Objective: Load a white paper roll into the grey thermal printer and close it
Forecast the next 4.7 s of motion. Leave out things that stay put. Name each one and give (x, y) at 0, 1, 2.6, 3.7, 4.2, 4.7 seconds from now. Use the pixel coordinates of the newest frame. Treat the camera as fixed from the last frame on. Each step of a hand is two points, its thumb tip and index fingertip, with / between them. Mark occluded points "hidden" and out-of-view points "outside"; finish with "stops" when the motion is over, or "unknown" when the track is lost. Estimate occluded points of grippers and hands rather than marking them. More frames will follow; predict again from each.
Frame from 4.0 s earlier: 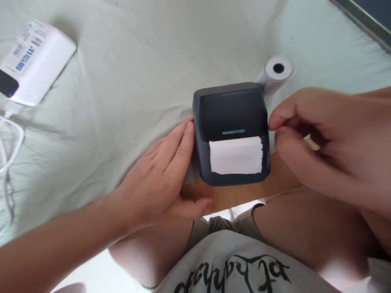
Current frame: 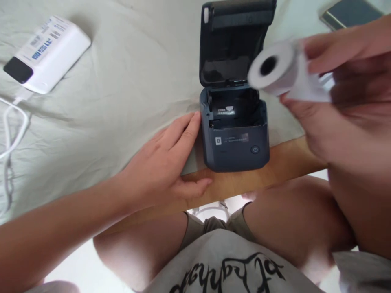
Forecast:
thick white paper roll: (282, 72) (246, 81) (240, 144) stops
left hand: (204, 178)/(211, 112) (204, 178)/(210, 112) (199, 178)/(230, 161) (205, 182)/(207, 109) (205, 174)/(208, 109) (207, 175)/(208, 116)
right hand: (283, 90)/(295, 70) (248, 87)/(240, 95) (303, 69)/(270, 47) (254, 124)/(235, 73) (248, 129)/(251, 64) (270, 67)/(266, 71)

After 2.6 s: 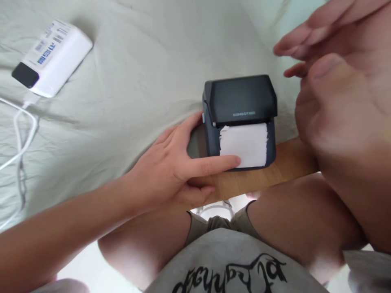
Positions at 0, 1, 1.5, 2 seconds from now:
left hand: (203, 177)/(234, 160) (208, 181)/(209, 108) (208, 173)/(210, 108) (210, 175)/(211, 115)
right hand: (312, 64)/(274, 41) (258, 122)/(238, 70) (251, 127)/(254, 59) (275, 63)/(270, 66)

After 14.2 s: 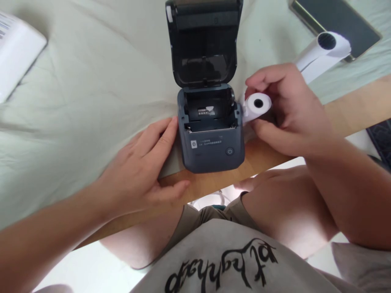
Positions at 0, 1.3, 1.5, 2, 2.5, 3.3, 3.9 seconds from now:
thick white paper roll: (254, 107) (231, 80) (214, 90) (209, 124) (212, 128) (254, 85) (254, 85)
left hand: (184, 177)/(181, 113) (186, 180)/(183, 113) (186, 178)/(185, 115) (185, 178)/(202, 134) (183, 175)/(203, 157) (183, 175)/(186, 121) (190, 185)/(183, 111)
right hand: (246, 122)/(233, 96) (227, 100)/(229, 89) (215, 101)/(220, 104) (217, 153)/(217, 160) (244, 106)/(267, 71) (213, 121)/(206, 90) (218, 113)/(210, 82)

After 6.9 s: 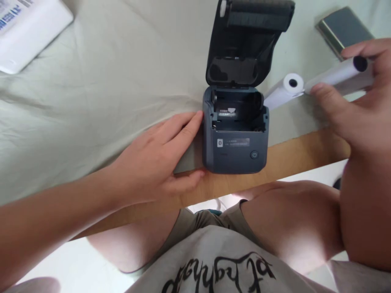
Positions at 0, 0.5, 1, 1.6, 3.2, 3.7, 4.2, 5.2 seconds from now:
thin white paper roll: hidden hidden hidden (244, 95) (240, 146) stops
left hand: (198, 166)/(210, 112) (197, 164)/(209, 113) (198, 168)/(210, 110) (199, 170)/(213, 115) (194, 166)/(225, 124) (199, 167)/(223, 122) (195, 165)/(221, 121) (200, 164)/(206, 108)

